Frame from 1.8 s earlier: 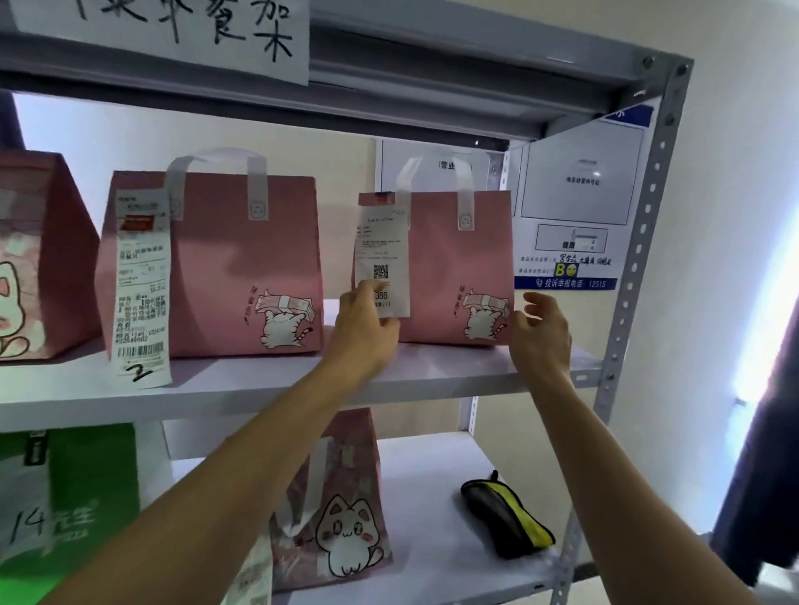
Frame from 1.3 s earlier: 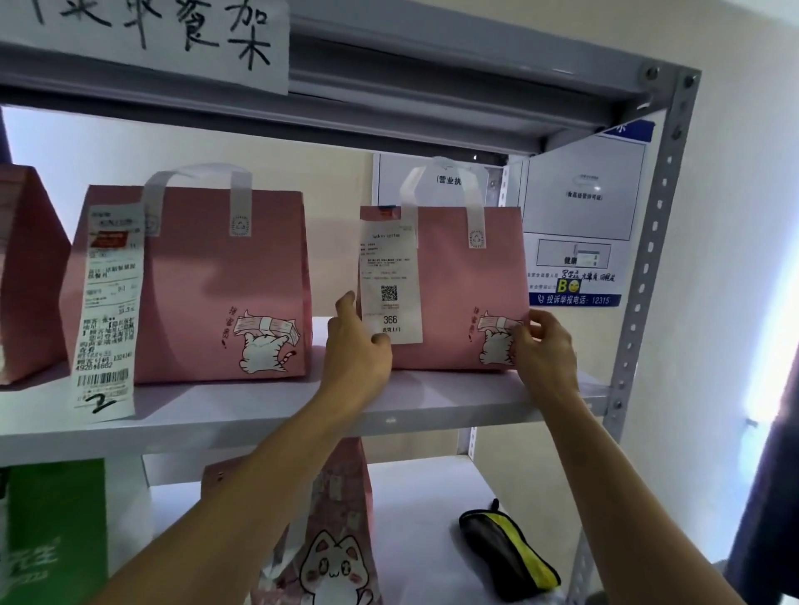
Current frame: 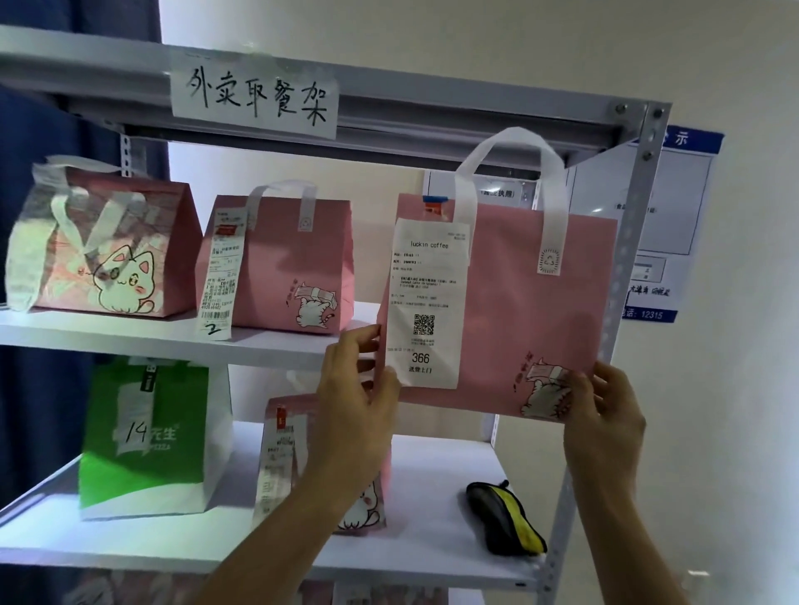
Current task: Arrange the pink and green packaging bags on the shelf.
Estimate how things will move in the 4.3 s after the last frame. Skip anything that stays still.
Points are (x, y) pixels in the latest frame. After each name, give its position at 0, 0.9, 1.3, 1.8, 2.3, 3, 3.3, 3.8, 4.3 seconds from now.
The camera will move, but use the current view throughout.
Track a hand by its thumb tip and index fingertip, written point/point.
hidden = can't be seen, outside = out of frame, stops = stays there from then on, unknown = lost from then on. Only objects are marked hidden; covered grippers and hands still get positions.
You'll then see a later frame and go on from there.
plain pink bag with receipt 366: (497, 309) (486, 514) (464, 587) (467, 536) (455, 507) (430, 458) (402, 446) (345, 457) (341, 456)
pink patterned cat bag marked 3: (312, 468) (312, 468) (312, 468) (312, 468) (326, 456) (275, 478) (234, 488) (206, 546) (236, 560)
left hand: (392, 364)/(389, 332) (393, 562)/(384, 522) outside/(373, 589) (325, 473)/(330, 451) (309, 420)/(317, 391) (269, 416)/(279, 410) (233, 423)/(245, 417) (208, 469)/(218, 467) (241, 475)/(249, 474)
right hand: (579, 371)/(574, 361) (587, 571)/(585, 557) outside outside/(546, 598) (535, 574)/(536, 565) (493, 510)/(496, 501) (457, 491)/(460, 481) (397, 492)/(394, 480) (398, 497)/(410, 486)

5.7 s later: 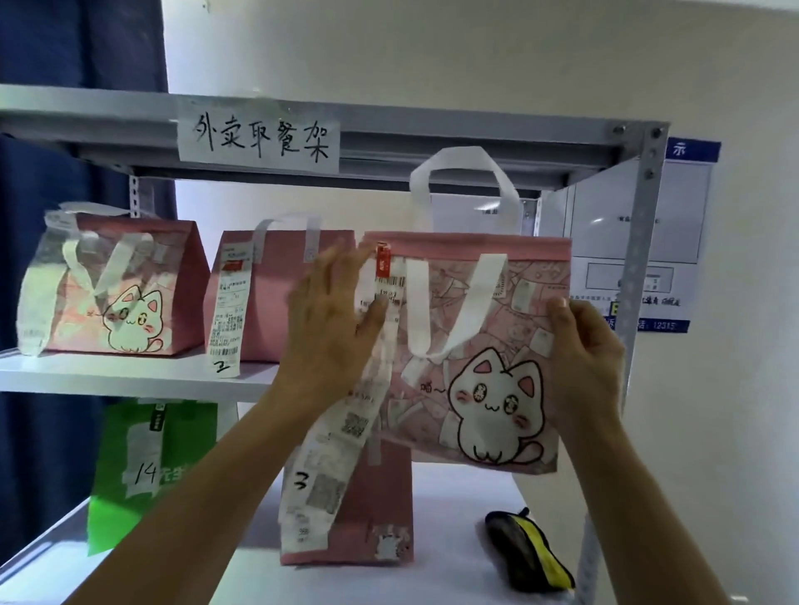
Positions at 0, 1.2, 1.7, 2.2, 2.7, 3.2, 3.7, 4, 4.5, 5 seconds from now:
pink patterned cat bag marked 3: (459, 352) (452, 310) (453, 309) (452, 299) stops
left hand: (383, 296)/(369, 245) (393, 349)/(386, 318) (386, 348)/(382, 322) (376, 368)/(380, 350) (333, 492)/(344, 475) (189, 572)/(206, 543) (89, 555)/(101, 518) (72, 541)/(68, 505) (68, 538)/(76, 506) (44, 526)/(40, 487)
right hand: (560, 302)/(538, 311) (489, 330)/(489, 312) (500, 329)/(513, 314) (507, 353)/(518, 332) (446, 476)/(450, 450) (310, 527)/(315, 500) (189, 529)/(208, 489) (174, 528)/(220, 484) (123, 537)/(165, 501) (139, 536)/(181, 493)

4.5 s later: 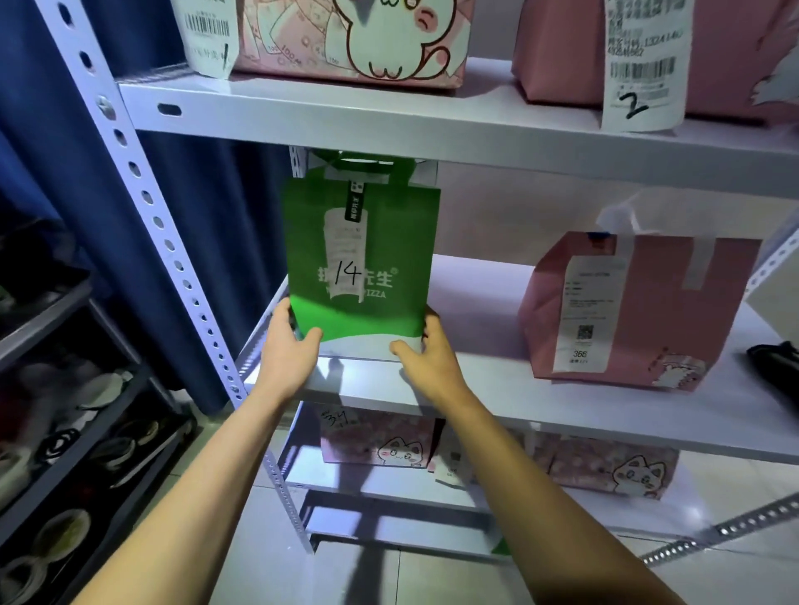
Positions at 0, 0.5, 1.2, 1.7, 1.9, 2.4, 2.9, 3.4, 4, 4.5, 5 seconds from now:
plain pink bag with receipt 366: (643, 312) (643, 312) (643, 312) (664, 309) (693, 313) (699, 308) stops
green pizza bag marked 14: (360, 268) (319, 258) stops
left hand: (312, 334)/(305, 301) (299, 325)/(274, 281) (554, 358)/(535, 319) (615, 351)/(608, 316) (649, 355)/(640, 318) (660, 359)/(648, 318) (661, 421)/(659, 394) (592, 534)/(602, 517) outside/(530, 587) (458, 583)/(466, 562) (436, 523)/(441, 502)
right hand: (388, 343)/(406, 305) (404, 343)/(428, 299) (718, 365)/(734, 348) (752, 359)/(777, 327) (787, 362)/outside (793, 385)/outside (766, 437)/(778, 403) (669, 520)/(665, 492) (584, 582)/(579, 545) (515, 555)/(508, 523) (472, 509)/(465, 487)

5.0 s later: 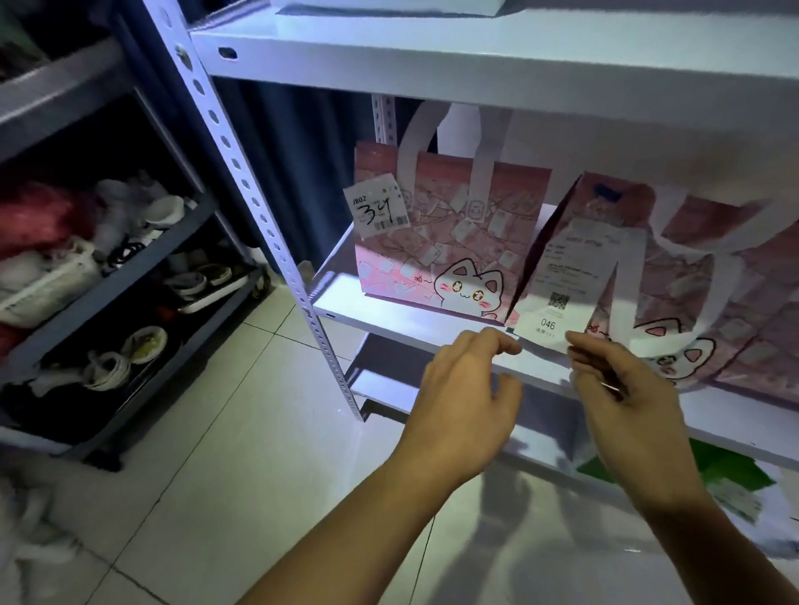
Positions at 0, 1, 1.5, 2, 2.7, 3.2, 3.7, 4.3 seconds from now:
pink patterned cat bag marked 34: (447, 233) (447, 222) (432, 246) (418, 323) hidden hidden hidden outside
left hand: (510, 363)/(524, 334) (367, 248)/(345, 227) (353, 265)/(345, 233) (296, 336)/(291, 293) unknown
right hand: (581, 366)/(573, 330) (495, 254)/(509, 258) (494, 279)/(509, 253) (524, 365)/(558, 296) unknown

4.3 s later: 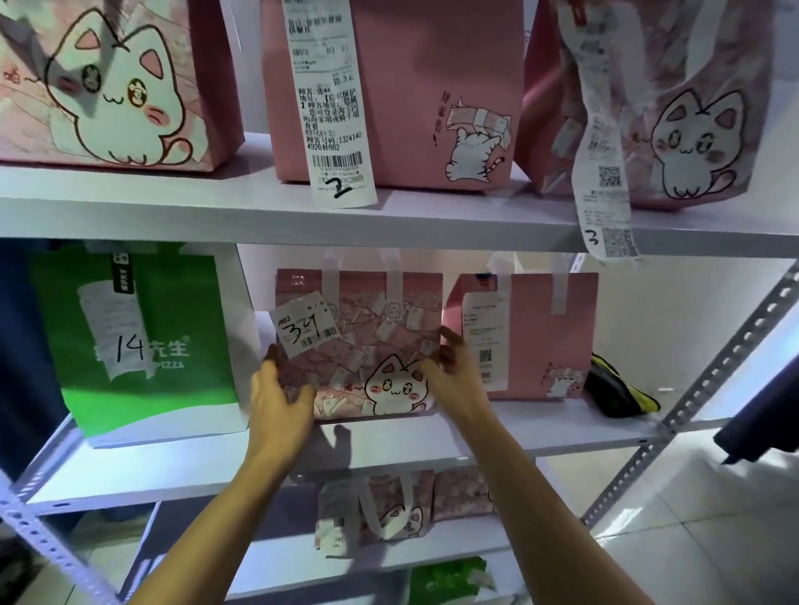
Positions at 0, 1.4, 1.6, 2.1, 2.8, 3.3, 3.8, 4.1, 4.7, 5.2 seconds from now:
plain pink bag with receipt 366: (524, 337) (533, 333) (544, 333) (599, 380) (546, 585) outside outside (236, 561) (215, 515) (217, 522)
left hand: (307, 384)/(293, 356) (488, 361)/(470, 332) (494, 365)/(483, 331) (525, 410)/(517, 362) outside/(432, 559) outside outside outside/(161, 584) (157, 576)/(152, 534) (162, 591)/(144, 557)
right hand: (418, 362)/(428, 335) (575, 347)/(584, 321) (587, 347)/(596, 322) (652, 404)/(672, 378) outside/(640, 600) outside/(476, 601) outside/(332, 584) (289, 580)/(300, 532) (264, 541)/(266, 523) (274, 545)/(279, 505)

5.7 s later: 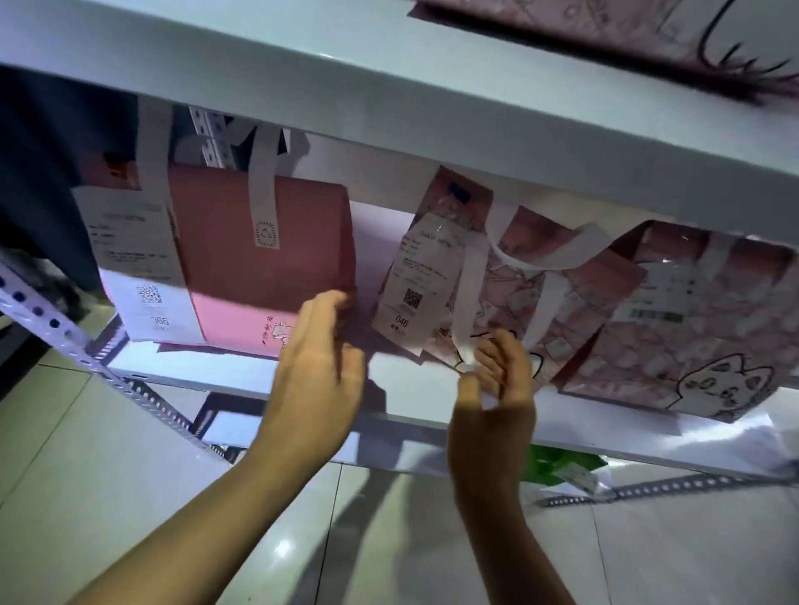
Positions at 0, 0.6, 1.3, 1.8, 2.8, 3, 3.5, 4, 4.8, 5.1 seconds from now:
pink patterned cat bag with receipt 046: (499, 281) (513, 289) (533, 381) outside hidden hidden outside outside outside outside
left hand: (349, 343)/(361, 308) (397, 306)/(407, 279) (403, 396)/(408, 362) outside unknown
right hand: (477, 382)/(495, 334) (543, 386)/(590, 331) (581, 464)/(626, 412) outside unknown

